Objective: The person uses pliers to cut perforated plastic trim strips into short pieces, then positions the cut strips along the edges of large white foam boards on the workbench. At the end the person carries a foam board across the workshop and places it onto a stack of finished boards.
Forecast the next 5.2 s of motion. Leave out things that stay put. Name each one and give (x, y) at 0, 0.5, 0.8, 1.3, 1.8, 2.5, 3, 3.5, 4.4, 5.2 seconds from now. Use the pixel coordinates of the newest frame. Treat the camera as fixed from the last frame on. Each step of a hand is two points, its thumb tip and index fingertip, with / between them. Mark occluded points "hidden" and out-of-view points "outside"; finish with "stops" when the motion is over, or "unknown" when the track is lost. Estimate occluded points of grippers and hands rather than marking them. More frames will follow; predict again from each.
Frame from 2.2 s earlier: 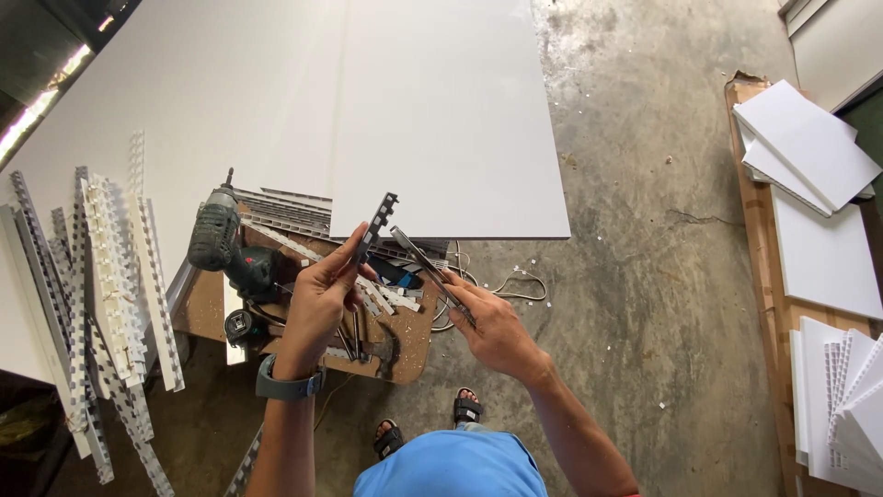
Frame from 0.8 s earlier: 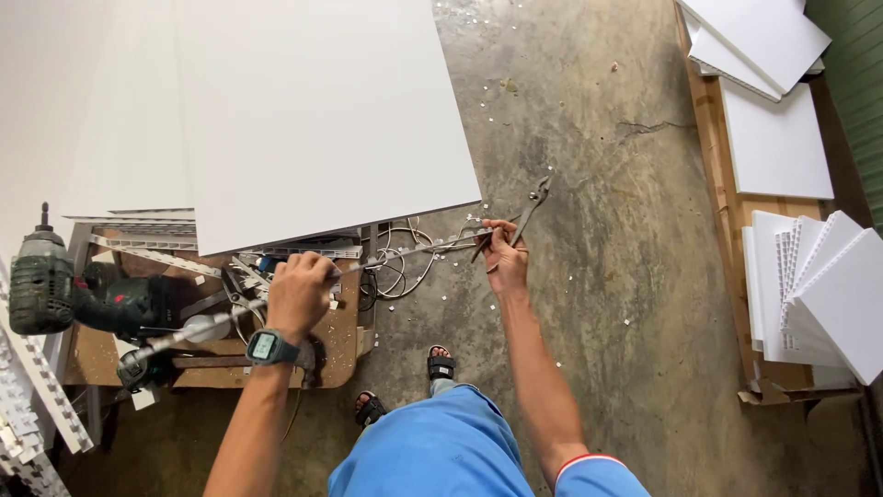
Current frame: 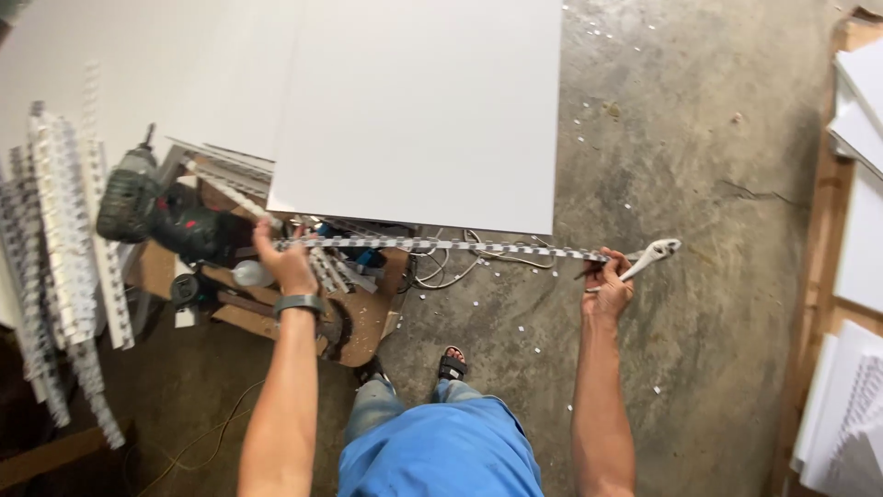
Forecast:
gray perforated plastic trim strip: (441, 244) (445, 232) (439, 239) (427, 234) (425, 235) (435, 335) (405, 340) (373, 316) (270, 334) (241, 360)
metal slip-joint pliers: (637, 265) (648, 253) (634, 261) (628, 249) (625, 250) (635, 259) (509, 357) (406, 411) (282, 435) (282, 406)
left hand: (303, 237)/(264, 210) (295, 223)/(273, 218) (285, 220)/(266, 215) (275, 218)/(262, 212) (276, 220)/(264, 213) (495, 311)/(497, 278) (442, 301)/(452, 287) (381, 316)/(389, 299) (251, 329)/(288, 328) (211, 312)/(256, 295)
right hand: (615, 258)/(615, 253) (624, 243)/(622, 240) (612, 253)/(608, 249) (603, 245)/(600, 241) (599, 245)/(595, 241) (603, 276)/(602, 273) (527, 386)/(505, 380) (435, 426)/(416, 426) (339, 416)/(318, 453) (317, 422)/(319, 428)

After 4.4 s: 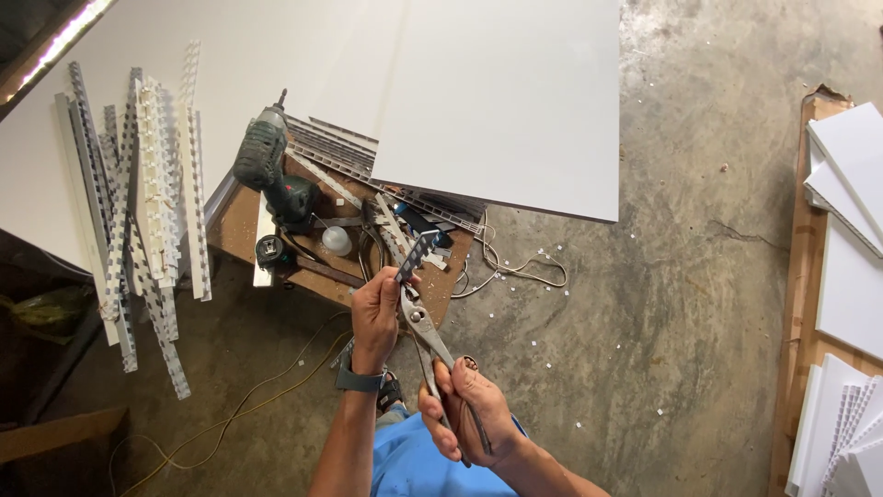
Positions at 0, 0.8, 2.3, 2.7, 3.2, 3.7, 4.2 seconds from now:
gray perforated plastic trim strip: (402, 282) (362, 309) (351, 325) (325, 339) (322, 365) (347, 413) (364, 408)
metal slip-joint pliers: (439, 356) (408, 339) (398, 345) (411, 315) (403, 256) (368, 230) (368, 230)
blue and black utility knife: (422, 226) (422, 226) (422, 226) (422, 226) (422, 226) (422, 226) (390, 223)
left hand: (390, 274)/(414, 280) (344, 261)/(377, 253) (351, 293)/(364, 311) (300, 314)/(320, 293) (306, 324)/(325, 330) (325, 342)/(342, 350) (354, 333)/(365, 348)
right hand: (468, 354)/(451, 386) (440, 364)/(431, 375) (449, 367)/(447, 383) (437, 352)/(436, 362) (410, 284)/(421, 270) (389, 262)/(392, 246) (402, 239)/(397, 213)

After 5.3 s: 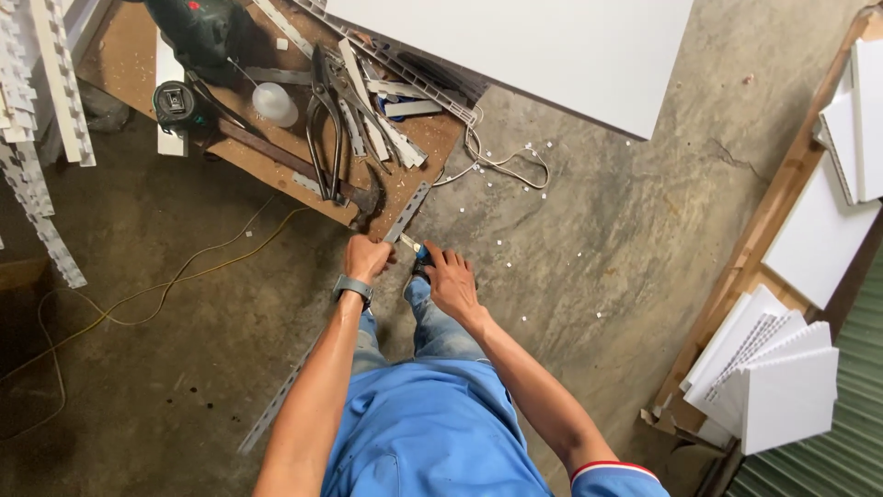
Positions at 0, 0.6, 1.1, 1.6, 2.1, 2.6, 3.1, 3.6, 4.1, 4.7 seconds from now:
gray perforated plastic trim strip: (335, 311) (336, 298) (325, 303) (325, 299) (335, 291) (331, 299) (336, 298) (323, 299) (314, 300) (322, 297)
blue and black utility knife: (429, 257) (402, 267) (397, 262) (398, 261) (393, 264) (404, 252) (401, 255) (409, 246) (404, 250) (405, 261)
right hand: (429, 271)/(428, 242) (425, 266)/(416, 237) (426, 262)/(413, 235) (428, 261)/(410, 232) (414, 260)/(407, 232) (434, 255)/(407, 230) (417, 261)/(408, 234) (433, 254)/(411, 233) (426, 257)/(409, 234) (415, 265)/(410, 238)

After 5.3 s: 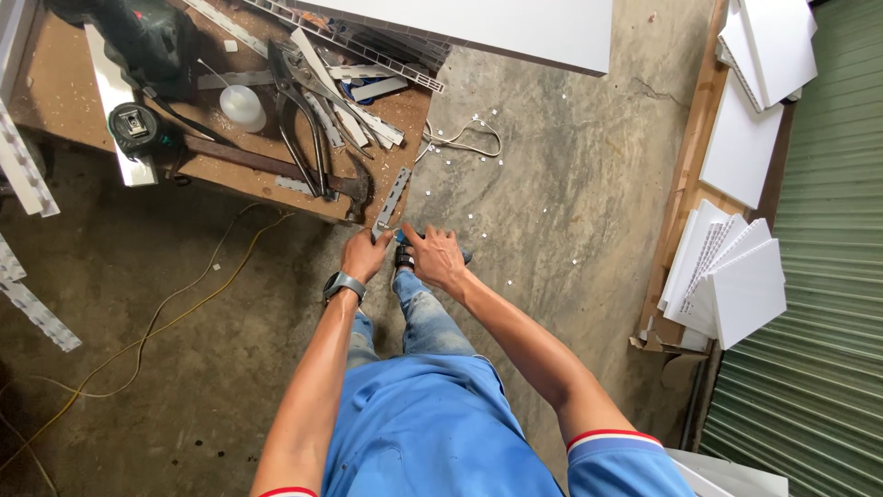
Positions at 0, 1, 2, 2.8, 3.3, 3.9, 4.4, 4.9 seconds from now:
gray perforated plastic trim strip: (342, 304) (346, 306) (347, 305) (340, 312) (336, 325) (444, 246) (516, 131) (503, 112)
blue and black utility knife: (430, 246) (432, 251) (426, 246) (435, 222) (348, 151) (399, 171) stops
left hand: (390, 233)/(377, 241) (392, 234)/(380, 239) (391, 232)/(378, 239) (379, 227)/(370, 256) (320, 285)/(342, 318) (436, 216)/(448, 230) (414, 169)/(372, 133) (339, 70)/(294, 53)
right hand: (410, 255)/(405, 224) (407, 252)/(411, 222) (406, 256)/(400, 221) (426, 231)/(432, 203) (337, 161)/(349, 132) (480, 192)/(440, 177) (661, 141)/(650, 137) (614, 134)/(605, 132)

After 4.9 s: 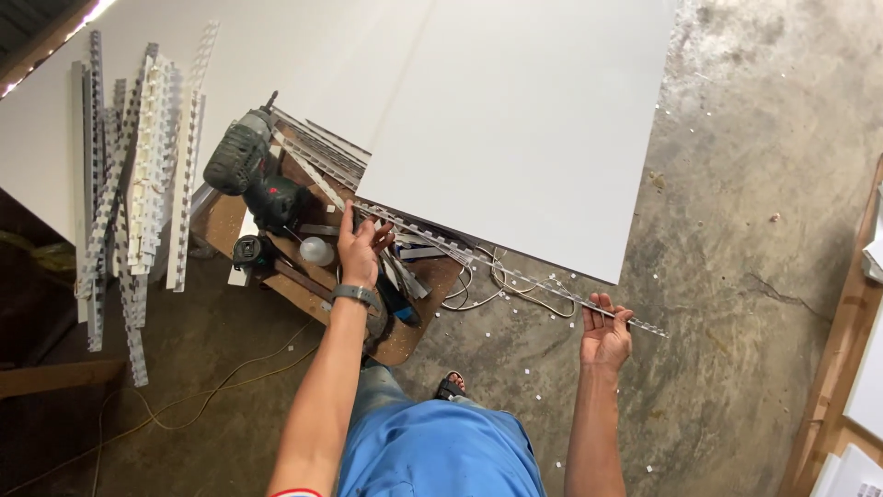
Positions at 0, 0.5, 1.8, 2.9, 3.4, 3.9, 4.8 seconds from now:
gray perforated plastic trim strip: (504, 271) (501, 270) (489, 259) (487, 259) (499, 261) (493, 256) (491, 258)
left hand: (368, 221)/(346, 203) (376, 212)/(353, 199) (367, 208)/(344, 196) (409, 218)/(374, 184) (438, 242)/(434, 201) (433, 242)/(429, 204) (428, 237)/(427, 197)
right hand: (629, 312)/(619, 307) (621, 313)/(607, 310) (507, 293)/(530, 272) (477, 252)/(526, 230) (554, 295)/(594, 255) (565, 293)/(619, 257) (559, 291)/(611, 275)

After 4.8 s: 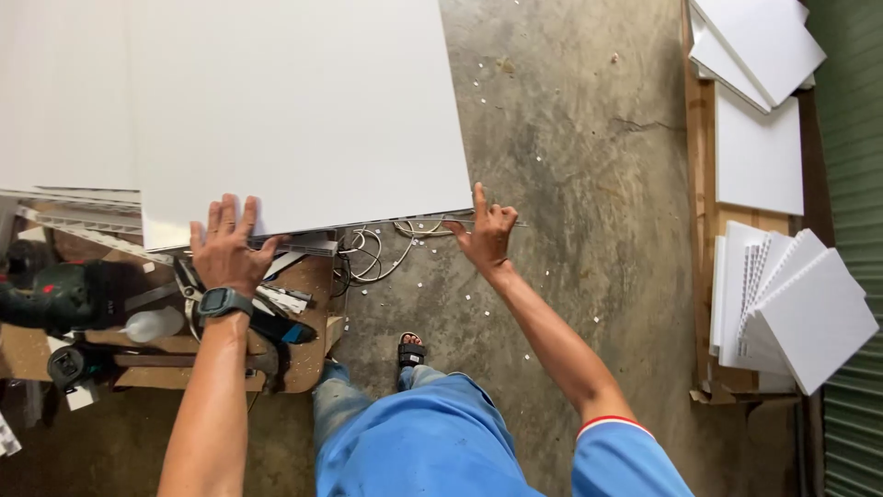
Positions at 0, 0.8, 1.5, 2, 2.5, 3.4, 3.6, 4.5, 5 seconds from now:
gray perforated plastic trim strip: (359, 225) (351, 224) (361, 222) (358, 224) (343, 224) (346, 226) (344, 229) (341, 220) (341, 221)
left hand: (282, 237)/(253, 196) (277, 237)/(248, 196) (193, 244)/(166, 239) (181, 243)/(167, 247) (152, 238)/(145, 247) (150, 238)/(145, 245) (150, 238)/(144, 246) (148, 231)/(143, 241) (143, 234)/(140, 241)
right hand: (443, 223)/(481, 185) (435, 223)/(462, 170) (454, 220)/(464, 163) (457, 222)/(487, 162) (448, 228)/(484, 176) (448, 220)/(470, 179) (448, 220)/(469, 176) (450, 214)/(470, 183) (449, 215)/(470, 190)

